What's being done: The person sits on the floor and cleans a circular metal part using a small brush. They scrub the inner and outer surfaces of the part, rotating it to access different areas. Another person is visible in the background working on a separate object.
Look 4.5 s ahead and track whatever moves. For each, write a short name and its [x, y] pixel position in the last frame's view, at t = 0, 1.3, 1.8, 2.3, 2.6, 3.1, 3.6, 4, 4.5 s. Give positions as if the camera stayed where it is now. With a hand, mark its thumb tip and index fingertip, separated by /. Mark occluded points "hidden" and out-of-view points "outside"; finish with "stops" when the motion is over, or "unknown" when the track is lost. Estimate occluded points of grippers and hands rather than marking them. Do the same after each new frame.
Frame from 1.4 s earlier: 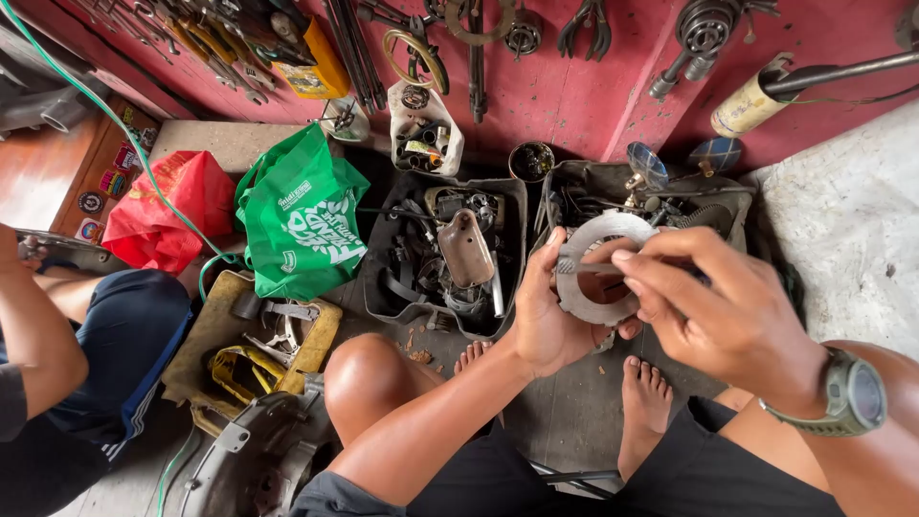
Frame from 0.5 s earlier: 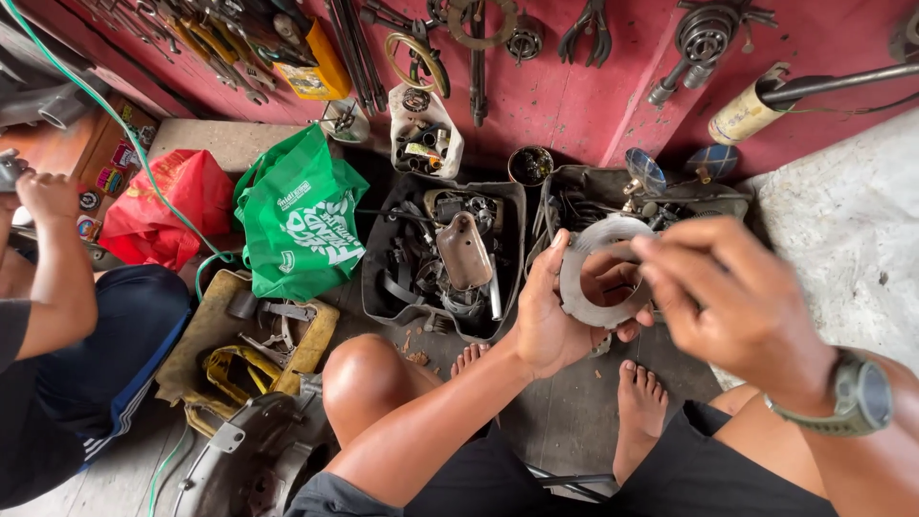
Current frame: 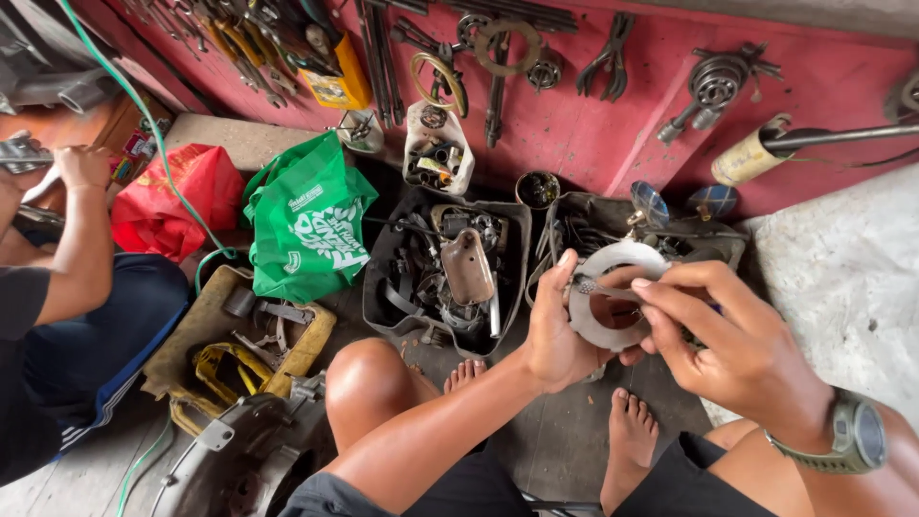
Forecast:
small blue-handled brush: [649, 297] [689, 256] [656, 290] [671, 274] [665, 276] [694, 254] [676, 266] [690, 274] [705, 279]
left hand: [575, 252]/[663, 290] [573, 237]/[664, 243] [575, 243]/[668, 242] [579, 244]/[666, 247] [578, 248]/[664, 248] [575, 249]/[661, 247] [576, 246]/[660, 240] [583, 251]/[666, 237] [597, 255]/[681, 241]
right hand: [656, 310]/[641, 291] [705, 269]/[692, 244] [675, 289]/[657, 278] [681, 284]/[676, 272] [688, 295]/[667, 281] [709, 265]/[696, 240] [694, 279]/[678, 256] [715, 282]/[698, 257] [727, 291]/[713, 264]

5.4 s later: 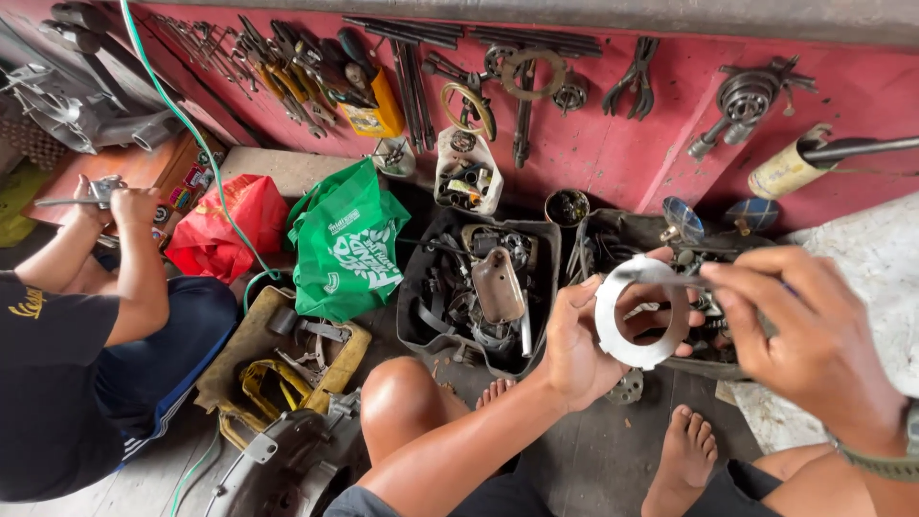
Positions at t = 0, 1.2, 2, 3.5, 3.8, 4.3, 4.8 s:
flat silver metal ring plate: [642, 312] [657, 323] [660, 320] [649, 311] stops
small blue-handled brush: [707, 283] [706, 312] [712, 306] [684, 322] [688, 317] [678, 325] [694, 309]
left hand: [603, 282]/[669, 253] [616, 289]/[686, 276] [618, 291]/[690, 284] [600, 290]/[673, 291] [601, 292]/[672, 290] [604, 289]/[674, 279] [606, 298]/[672, 270]
right hand: [726, 288]/[710, 270] [731, 316]/[715, 303] [744, 305]/[722, 298] [709, 325]/[684, 312] [713, 329]/[690, 309] [709, 329]/[682, 317] [715, 318]/[697, 296]

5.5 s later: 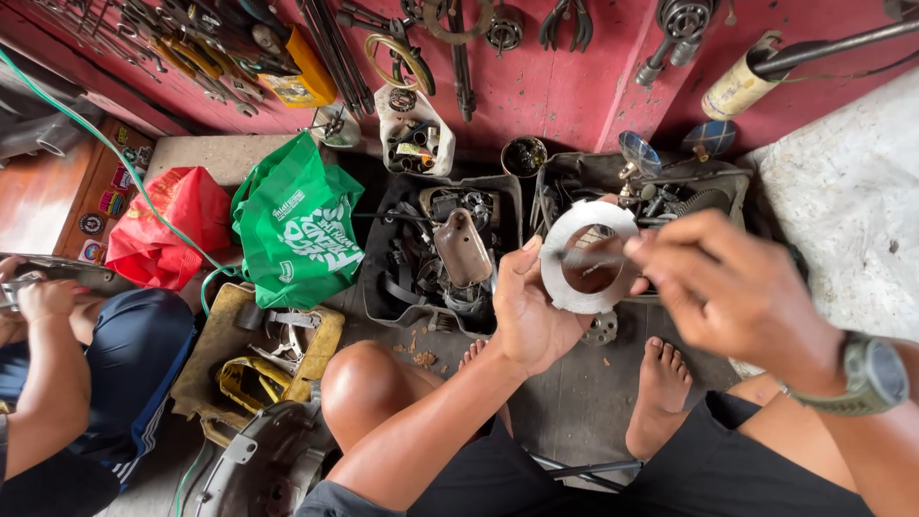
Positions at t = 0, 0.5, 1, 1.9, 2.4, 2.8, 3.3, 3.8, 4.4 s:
flat silver metal ring plate: [590, 257] [598, 262] [604, 267] [613, 274] [613, 274] [616, 271] [606, 267] [612, 270] [614, 270]
small blue-handled brush: [635, 256] [634, 263] [667, 233] [667, 231] [682, 212] [659, 233] [679, 208] [662, 225] [652, 233]
left hand: [538, 239]/[613, 219] [546, 243]/[617, 206] [550, 244]/[628, 209] [562, 240]/[651, 225] [557, 238]/[658, 242] [564, 235]/[638, 218] [547, 229]/[636, 206] [556, 234]/[639, 207] [564, 234]/[638, 216]
right hand: [658, 264]/[634, 251] [665, 268]/[638, 254] [690, 240]/[674, 219] [707, 223]/[664, 219] [731, 200]/[680, 202] [721, 246]/[657, 220] [731, 194]/[675, 197] [693, 215]/[660, 212] [716, 227]/[650, 215]

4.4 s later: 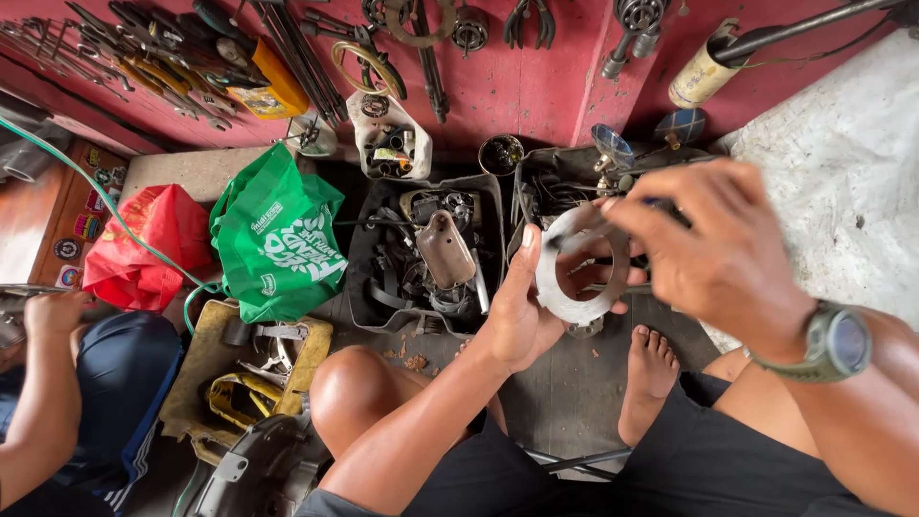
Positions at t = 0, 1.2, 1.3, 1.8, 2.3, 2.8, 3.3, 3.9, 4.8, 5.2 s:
flat silver metal ring plate: [583, 263] [582, 265] [580, 265] [581, 264] [580, 264] [584, 267] [592, 267] [601, 269] [647, 260] [656, 258]
small blue-handled brush: [617, 224] [613, 241] [629, 213] [616, 237] [644, 201] [623, 237] [665, 214] [680, 219] [720, 208] [747, 202]
left hand: [531, 230]/[603, 208] [537, 228]/[609, 209] [528, 229]/[606, 209] [528, 231]/[606, 206] [525, 231]/[613, 219] [538, 232]/[609, 204] [544, 238]/[611, 203] [556, 242]/[627, 205] [610, 232]/[674, 191] [617, 222]/[685, 191]
right hand: [678, 214]/[613, 206] [668, 234]/[602, 229] [688, 205]/[622, 194] [675, 239]/[614, 220] [706, 206]/[639, 191] [624, 245]/[621, 230] [640, 214]/[667, 216] [624, 241]/[685, 227] [663, 234]/[719, 209] [687, 226]/[736, 205]

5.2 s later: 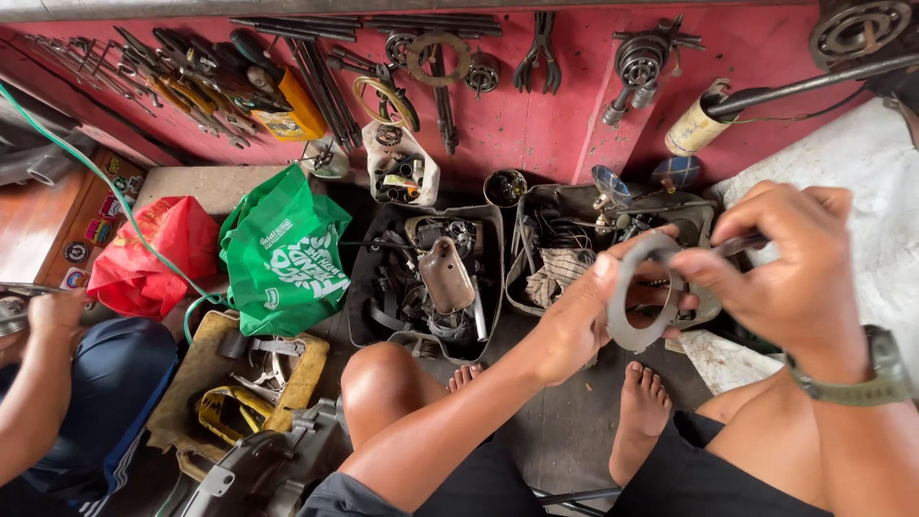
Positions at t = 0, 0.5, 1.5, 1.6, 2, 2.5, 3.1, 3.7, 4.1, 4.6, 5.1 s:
flat silver metal ring plate: [645, 293] [604, 279] [600, 276] [598, 283] [606, 281] [614, 279] [618, 280] [689, 288] [710, 281] [626, 254] [626, 255]
small blue-handled brush: [729, 247] [692, 225] [679, 240] [664, 256] [693, 211] [679, 226] [662, 220] [765, 201] [802, 188] [709, 159] [715, 146]
left hand: [609, 257]/[674, 233] [551, 246]/[617, 212] [558, 258]/[600, 204] [566, 251]/[609, 210] [569, 259]/[610, 216] [575, 249]/[623, 212] [586, 249]/[628, 212] [657, 248]/[696, 195] [683, 237]/[716, 187] [581, 222]/[630, 177] [575, 224]/[635, 178]
right hand: [675, 265]/[721, 248] [648, 230]/[659, 231] [624, 236]/[612, 207] [609, 259]/[589, 236] [649, 211]/[620, 211] [637, 231]/[605, 233] [644, 235]/[603, 227] [703, 230]/[694, 210] [732, 237]/[715, 193] [702, 200]/[637, 187] [669, 187]/[626, 181]

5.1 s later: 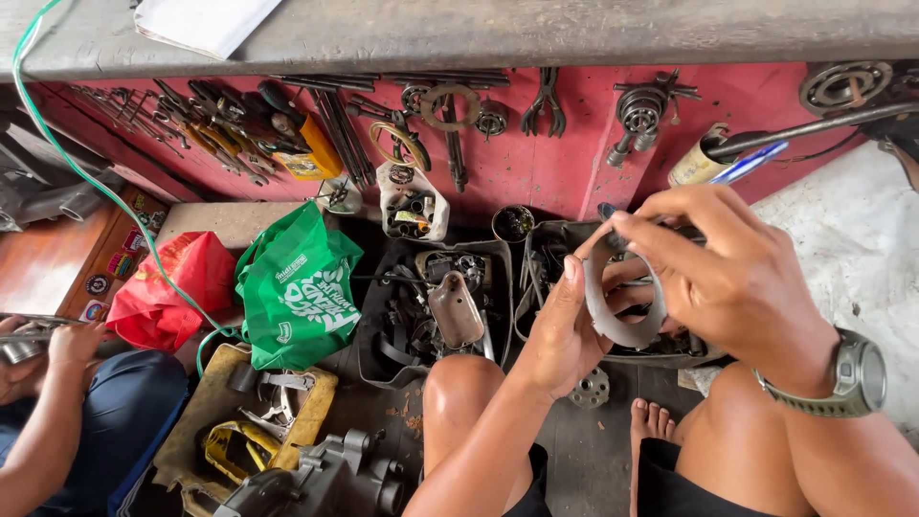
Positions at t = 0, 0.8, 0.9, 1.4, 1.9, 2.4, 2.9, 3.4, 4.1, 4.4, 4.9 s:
flat silver metal ring plate: [625, 289] [634, 301] [644, 304] [642, 311] [638, 312] [650, 315] [644, 315] stops
small blue-handled brush: [704, 188] [695, 227] [708, 228] [703, 227] [695, 235] [715, 225] [705, 228] [714, 233] [727, 226] [727, 228] [722, 238]
left hand: [574, 259]/[631, 215] [591, 271]/[644, 231] [602, 277]/[648, 233] [601, 285]/[646, 239] [604, 287]/[646, 243] [607, 288]/[652, 247] [602, 289]/[652, 243] [594, 285]/[654, 241] [603, 302]/[653, 241] [603, 306]/[649, 243] [613, 309]/[651, 246]
right hand: [662, 225]/[622, 220] [648, 268]/[627, 252] [663, 256]/[646, 233] [655, 278]/[636, 250] [650, 302]/[644, 283] [670, 265]/[665, 250] [658, 282]/[655, 265] [659, 289]/[651, 276] [670, 275]/[670, 259] [674, 272]/[670, 260] [668, 297]/[654, 284]

